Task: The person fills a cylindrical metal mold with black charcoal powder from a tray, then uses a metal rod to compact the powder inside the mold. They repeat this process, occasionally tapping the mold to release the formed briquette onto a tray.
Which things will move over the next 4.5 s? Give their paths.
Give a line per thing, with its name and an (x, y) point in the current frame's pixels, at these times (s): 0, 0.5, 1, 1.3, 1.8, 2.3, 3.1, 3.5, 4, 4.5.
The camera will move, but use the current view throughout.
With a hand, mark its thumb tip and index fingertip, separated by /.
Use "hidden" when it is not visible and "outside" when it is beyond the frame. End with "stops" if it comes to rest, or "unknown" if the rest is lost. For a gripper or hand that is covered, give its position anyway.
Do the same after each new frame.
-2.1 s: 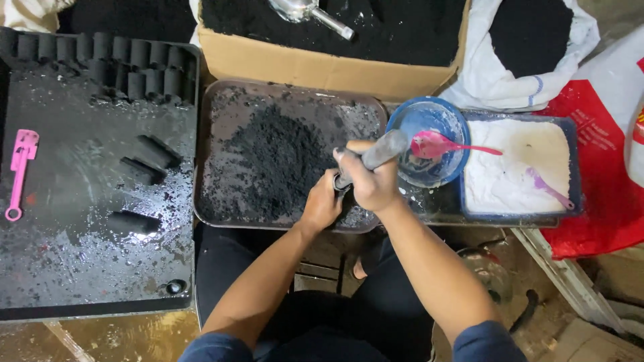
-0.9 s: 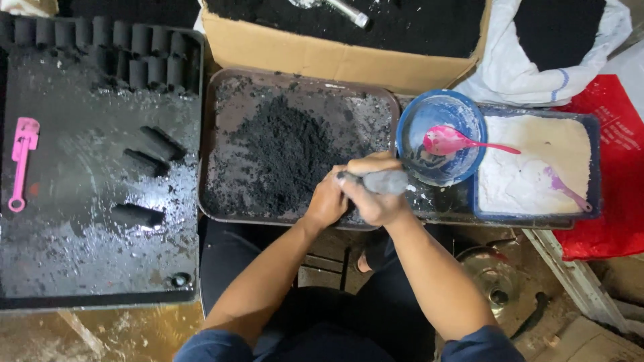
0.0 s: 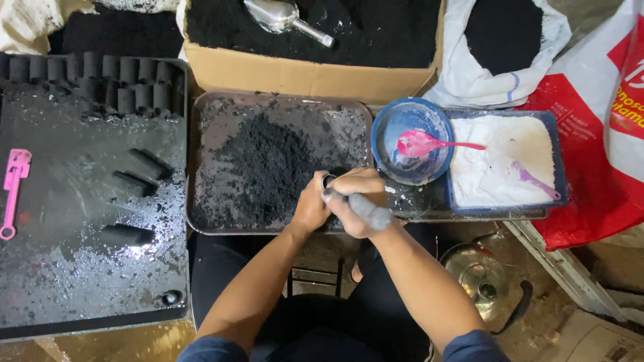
long metal rod: (354, 203) (361, 180) (359, 167) (351, 170) (365, 183) (362, 163) (351, 158) (362, 170) (350, 176) (344, 162)
right hand: (317, 188)/(335, 211) (338, 178)/(345, 192) (330, 164)/(349, 180) (323, 165)/(344, 185) (338, 169)/(351, 196) (336, 155)/(347, 170) (323, 151)/(339, 171) (334, 161)/(348, 180) (322, 169)/(343, 193) (318, 155)/(337, 180)

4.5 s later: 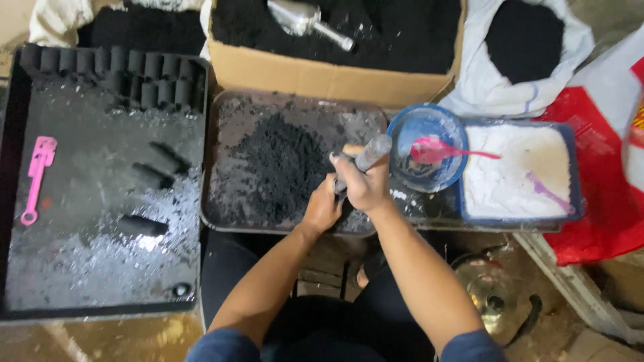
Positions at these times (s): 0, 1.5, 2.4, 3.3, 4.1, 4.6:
long metal rod: (360, 165) (351, 166) (369, 168) (380, 180) (377, 180) (375, 175)
right hand: (335, 157)/(352, 183) (331, 158)/(352, 185) (339, 158)/(357, 184) (356, 171)/(368, 194) (355, 165)/(364, 187) (347, 167)/(357, 190)

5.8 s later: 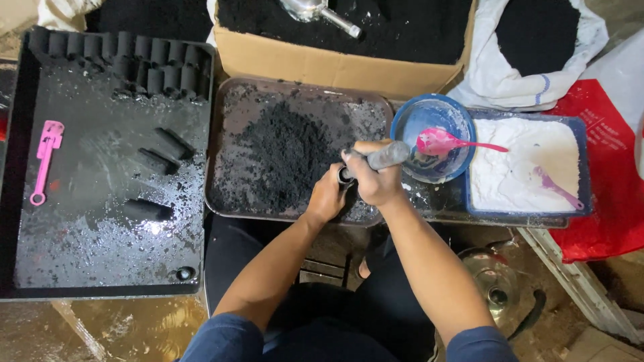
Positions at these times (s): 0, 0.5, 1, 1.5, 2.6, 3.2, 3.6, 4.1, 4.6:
long metal rod: (372, 162) (364, 157) (383, 144) (377, 156) (373, 167) (377, 151) (373, 163) (443, 168) (413, 192)
right hand: (346, 151)/(370, 177) (340, 150)/(353, 168) (356, 135)/(374, 165) (349, 153)/(359, 165) (347, 157)/(374, 182) (351, 145)/(366, 167) (345, 156)/(366, 176) (417, 158)/(427, 159) (412, 176)/(400, 194)

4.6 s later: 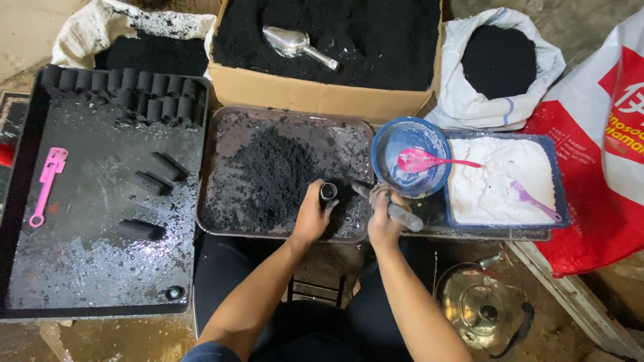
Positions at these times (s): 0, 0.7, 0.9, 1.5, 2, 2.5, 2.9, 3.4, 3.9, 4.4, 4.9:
cylindrical metal mold: (327, 195) (280, 178) (266, 181) (189, 205) (166, 216) (163, 218) (158, 217) (163, 214) stops
long metal rod: (385, 204) (369, 245) (350, 255) (326, 250) (233, 248) (226, 244) (224, 242) (225, 241) (229, 241) stops
left hand: (335, 202)/(326, 183) (277, 169)/(284, 169) (258, 174)/(269, 173) (182, 200)/(194, 196) (160, 211)/(170, 207) (156, 210)/(165, 209) (153, 210)/(163, 210) (158, 209)/(168, 207) (162, 209)/(173, 209) stops
right hand: (383, 189)/(374, 206) (373, 267)/(368, 240) (364, 253)/(354, 259) (325, 255)/(321, 263) (257, 270)/(272, 257) (249, 263)/(260, 250) (248, 257)/(260, 244) (251, 256)/(260, 244) (260, 256)/(265, 257) stops

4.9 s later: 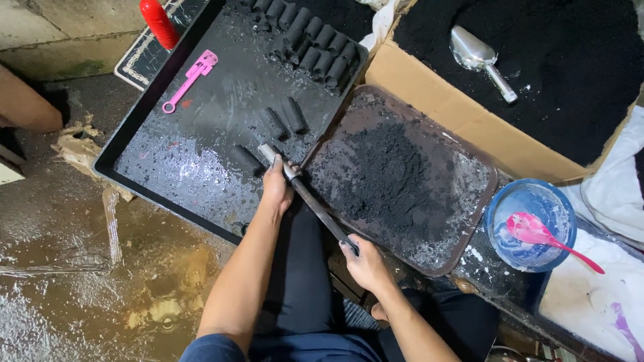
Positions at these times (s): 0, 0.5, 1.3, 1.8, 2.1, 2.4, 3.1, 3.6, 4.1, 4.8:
cylindrical metal mold: (277, 161) (278, 161) (277, 162) (278, 163) (278, 162) (278, 161) (279, 161) (280, 162) (280, 163) (299, 176)
long metal rod: (324, 214) (323, 214) (321, 211) (319, 208) (318, 206) (316, 204) (315, 203) (313, 200) (303, 192) (319, 200)
left hand: (279, 155)/(285, 159) (278, 155)/(284, 160) (278, 155)/(285, 160) (278, 155)/(286, 162) (279, 156)/(285, 161) (279, 155)/(285, 161) (279, 156)/(286, 161) (281, 156)/(287, 162) (283, 159)/(290, 164) (301, 169)/(306, 173)
right hand: (347, 245)/(347, 250) (345, 240)/(346, 246) (341, 235)/(342, 237) (336, 231)/(340, 228) (335, 228)/(339, 225) (335, 226)/(336, 226) (333, 225)/(334, 229) (331, 220)/(331, 222) (319, 211)/(322, 212) (327, 211)/(329, 214)

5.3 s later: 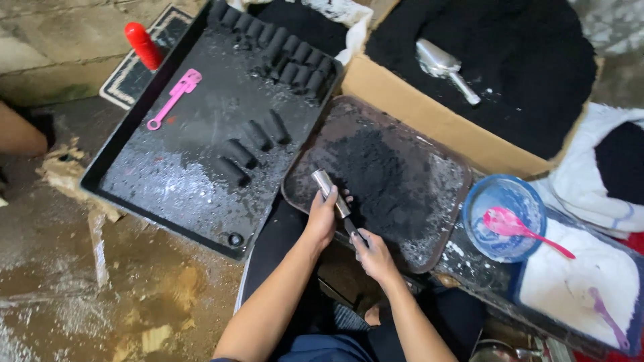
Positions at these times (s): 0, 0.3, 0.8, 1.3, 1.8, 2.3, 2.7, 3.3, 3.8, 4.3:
cylindrical metal mold: (331, 193) (375, 195) (388, 171) (372, 181) (385, 197) (404, 209) (432, 212) (437, 206) stops
long metal rod: (348, 223) (394, 238) (446, 261) (458, 211) stops
left hand: (335, 185)/(336, 186) (380, 188)/(379, 190) (396, 172)/(392, 165) (382, 192)/(377, 177) (391, 209)/(385, 196) (411, 226)/(407, 208) (392, 236)/(373, 195) (401, 259)/(414, 253) (392, 228)/(404, 212) (353, 227)/(337, 191)
right hand: (354, 233)/(350, 236) (399, 257)/(399, 257) (448, 291)/(446, 287) (443, 228)/(450, 226) (432, 227)/(444, 224) (405, 233)/(412, 213) (414, 222)/(428, 217) (426, 214)/(441, 206) (426, 217)/(445, 210) (395, 230)/(412, 218)

